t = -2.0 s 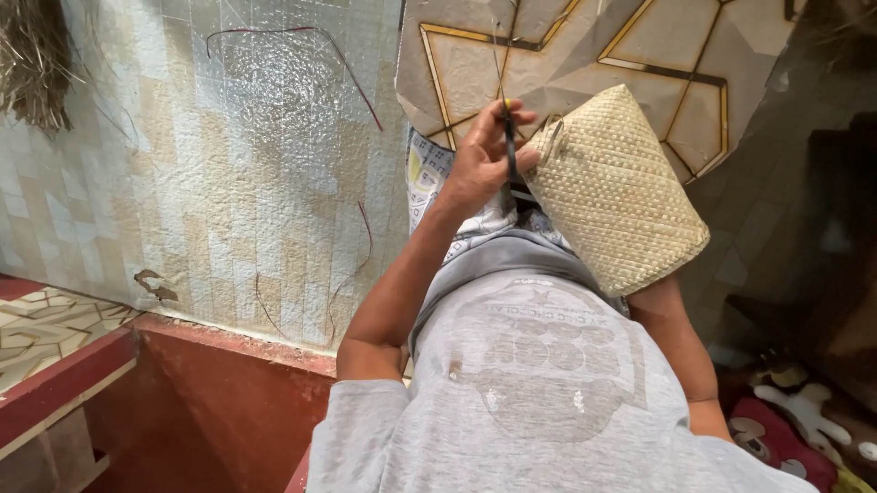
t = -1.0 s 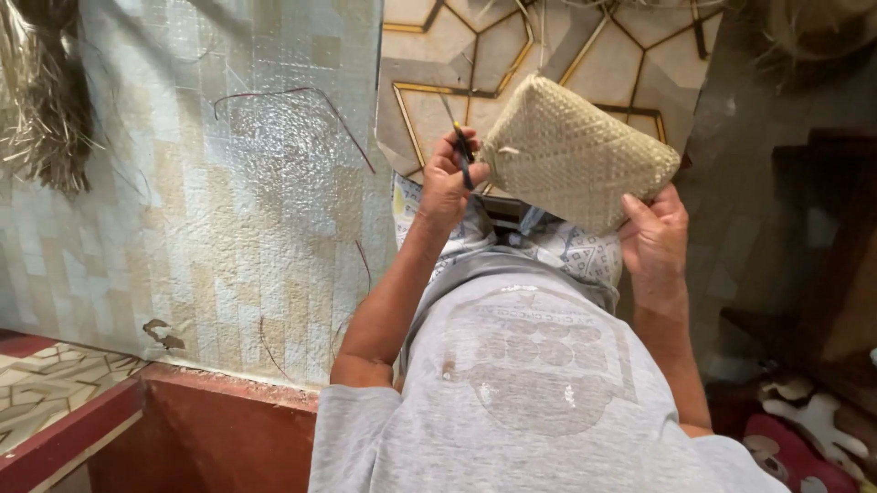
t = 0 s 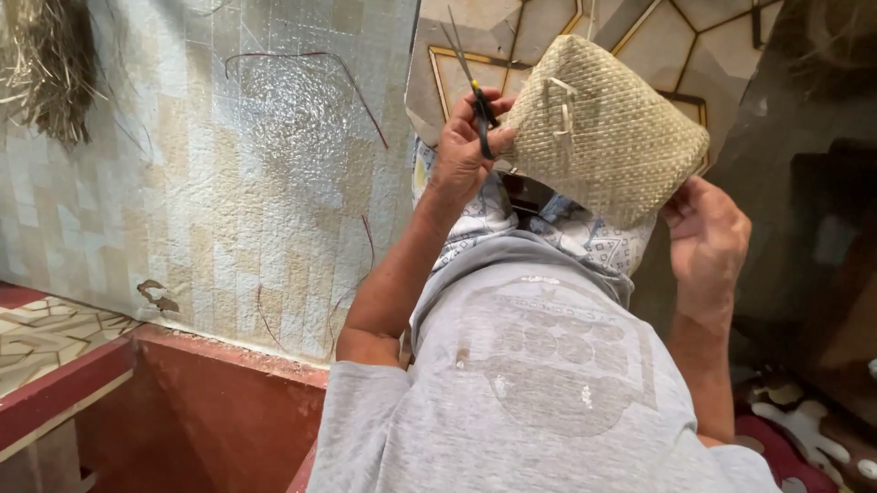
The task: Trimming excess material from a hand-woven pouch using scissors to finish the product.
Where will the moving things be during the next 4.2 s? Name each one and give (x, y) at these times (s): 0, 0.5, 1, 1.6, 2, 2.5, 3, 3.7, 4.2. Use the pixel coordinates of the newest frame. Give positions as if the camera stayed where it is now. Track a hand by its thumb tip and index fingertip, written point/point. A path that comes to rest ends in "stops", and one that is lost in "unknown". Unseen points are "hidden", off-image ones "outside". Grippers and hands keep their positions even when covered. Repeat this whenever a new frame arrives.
woven straw pouch: (600, 130) (597, 172) (585, 186) (592, 217) (587, 221) (582, 179) (584, 170) (600, 171) (618, 120)
black and yellow scissors: (477, 93) (481, 101) (514, 129) (530, 131) (535, 122) (467, 112) (451, 115) (487, 90) (513, 96)
left hand: (509, 138)/(498, 93) (510, 143)/(506, 109) (529, 180)/(525, 128) (539, 185)/(544, 136) (561, 176)/(553, 132) (506, 143)/(495, 121) (497, 135)/(481, 116) (522, 125)/(513, 98) (551, 139)/(536, 105)
right hand: (691, 210)/(678, 181) (665, 204)/(669, 173) (670, 192)/(714, 160) (565, 161)/(562, 148) (560, 134)/(560, 137) (709, 165)/(708, 156) (648, 190)/(663, 164) (678, 169)/(682, 134) (648, 107)/(646, 94)

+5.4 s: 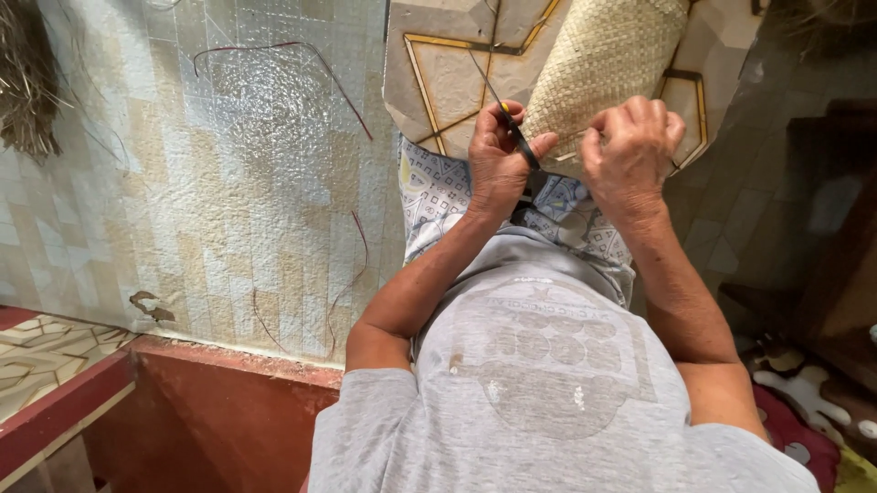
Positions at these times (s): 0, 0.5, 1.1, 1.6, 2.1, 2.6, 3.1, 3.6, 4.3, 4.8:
woven straw pouch: (603, 75) (585, 81) (597, 76) (599, 85) (591, 88) (592, 83) (593, 73) (562, 145) (542, 131) (546, 125)
black and yellow scissors: (507, 112) (481, 106) (502, 107) (499, 111) (485, 108) (477, 101) (444, 115) (434, 94) (442, 123) (443, 117)
left hand: (557, 140)/(517, 111) (529, 135)/(493, 108) (555, 139)/(515, 106) (546, 146)/(515, 113) (529, 148)/(504, 110) (521, 138)/(498, 105) (496, 126)/(464, 103) (488, 123)/(449, 89) (488, 129)/(450, 113) (494, 125)/(456, 111)
right hand: (596, 137)/(599, 133) (577, 149)/(585, 113) (572, 139)/(578, 136) (624, 126)/(622, 129) (589, 155)/(594, 132) (651, 114)/(663, 93) (650, 126)/(665, 87) (630, 116)/(606, 83) (605, 137)/(619, 118) (634, 126)/(634, 125)

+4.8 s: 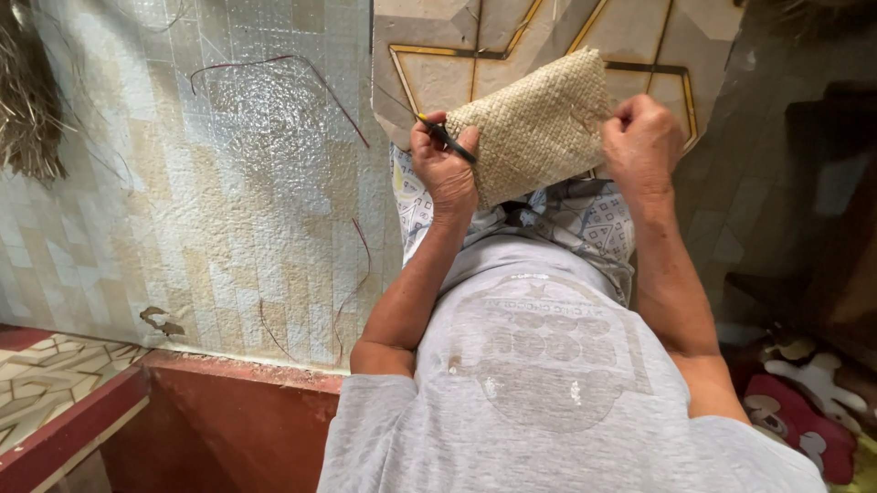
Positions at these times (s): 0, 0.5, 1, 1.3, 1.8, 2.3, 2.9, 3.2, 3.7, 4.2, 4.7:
woven straw pouch: (530, 127) (554, 143) (548, 90) (536, 83) (535, 86) (579, 74) (555, 107) (567, 104) (581, 109) stops
black and yellow scissors: (428, 125) (443, 63) (435, 72) (518, 102) (523, 91) (440, 90) (449, 92) (439, 117) (491, 188) (508, 206) (507, 189)
left hand: (478, 129)/(440, 118) (484, 107)/(467, 71) (474, 83)/(432, 41) (542, 145)/(519, 94) (545, 138)/(539, 102) (494, 123)/(474, 88) (484, 120)/(457, 73) (472, 157)/(451, 132) (508, 237)/(502, 196) (505, 247)/(519, 229) (491, 221)/(514, 216)
right hand: (617, 123)/(617, 123) (669, 103)/(643, 89) (643, 118)/(633, 100) (625, 130)/(619, 114) (588, 146)/(607, 94) (610, 149)/(601, 107) (565, 208)/(551, 190) (577, 124)/(571, 107) (538, 133)/(542, 130) (554, 136)/(551, 131) (552, 123)/(550, 121)

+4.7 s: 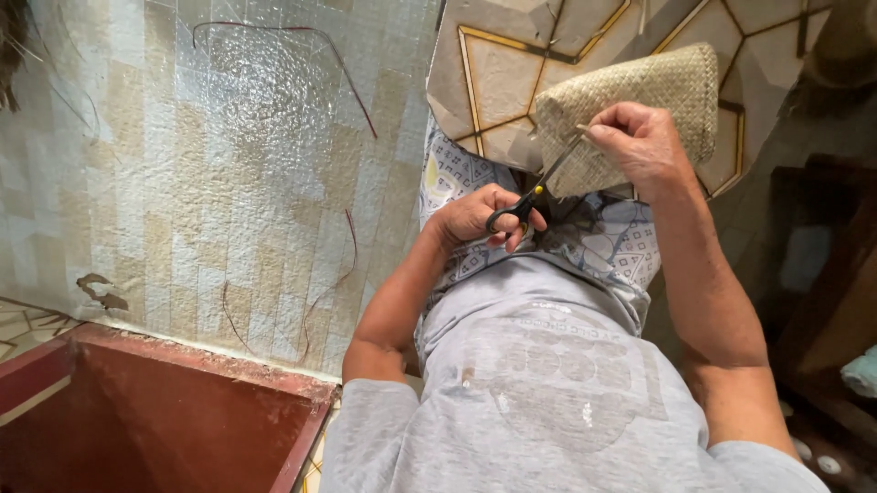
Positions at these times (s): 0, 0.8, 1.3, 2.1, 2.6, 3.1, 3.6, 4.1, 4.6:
woven straw pouch: (626, 116) (635, 115) (634, 108) stops
black and yellow scissors: (537, 192) (549, 174) (551, 165) (528, 183) (548, 202) (557, 191) (560, 183) stops
left hand: (517, 221)/(538, 219) (523, 202)/(555, 207) (524, 191)/(558, 200) (505, 216)/(539, 221) (524, 233)/(558, 235) (535, 225)/(564, 229) (542, 221)/(568, 223) (541, 221)/(567, 226) (537, 210)/(568, 219)
right hand: (591, 132)/(589, 130) (601, 132)/(599, 130) (594, 132)/(594, 127) (594, 126)/(609, 115) (604, 138)/(604, 136) stops

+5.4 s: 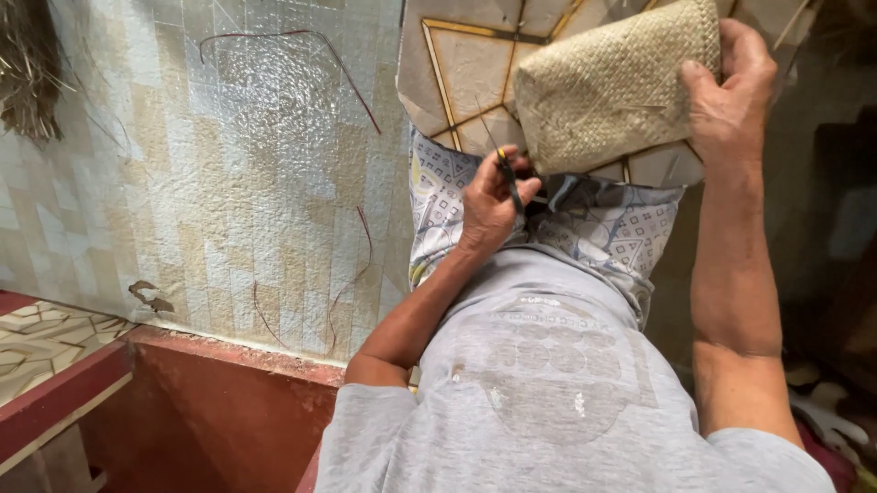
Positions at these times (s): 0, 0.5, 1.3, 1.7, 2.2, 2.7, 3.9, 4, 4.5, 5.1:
woven straw pouch: (617, 85) (632, 104) (630, 101) (625, 101) (625, 99) (622, 100) (608, 95) (599, 108) (558, 114) (548, 119)
black and yellow scissors: (503, 160) (486, 139) (569, 187) (572, 170) (575, 160) (539, 157) (616, 154) (607, 170) (582, 145) (580, 201)
left hand: (533, 186)/(512, 146) (516, 178)/(513, 141) (568, 231)/(592, 216) (573, 216)/(600, 199) (570, 203)/(602, 190) (539, 203)/(569, 188) (626, 205)/(637, 171) (626, 226)/(634, 181) (609, 191)/(601, 145) (592, 230)/(597, 208)
right hand: (695, 66)/(722, 19) (692, 116)/(702, 83) (597, 110)/(596, 110) (593, 108)/(592, 108) (592, 106)/(591, 106) (639, 61)/(651, 34) (651, 55)/(677, 14) (636, 92)/(667, 44) (622, 125)/(653, 114) (637, 116)/(638, 116)

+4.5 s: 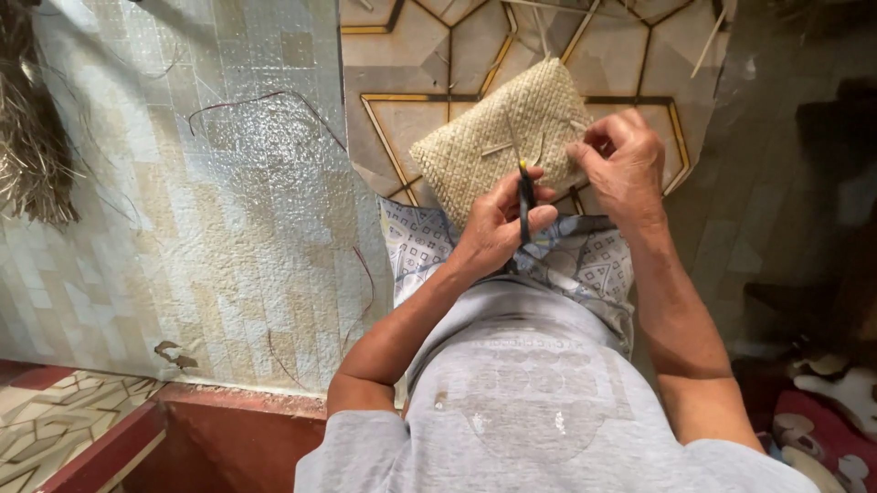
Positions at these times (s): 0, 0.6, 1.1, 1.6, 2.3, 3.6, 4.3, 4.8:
woven straw pouch: (502, 144) (493, 150) (505, 143) (539, 142) (576, 135) (349, 182) (492, 170) (583, 169)
black and yellow scissors: (523, 171) (527, 224) (409, 92) (475, 197) (455, 180) (247, 222) (371, 170) (449, 174)
left hand: (553, 212)/(543, 168) (538, 252)/(546, 229) (447, 131)/(427, 97) (499, 230)/(489, 185) (484, 206)/(457, 155) (290, 226)/(270, 205) (407, 189)/(394, 160) (482, 204)/(461, 162)
right hand: (565, 146)/(591, 133) (577, 137)/(577, 137) (597, 155)/(603, 164) (592, 172)/(604, 102) (631, 175)/(645, 157) (486, 164)/(482, 151) (709, 102)/(713, 89) (639, 181)/(645, 164)

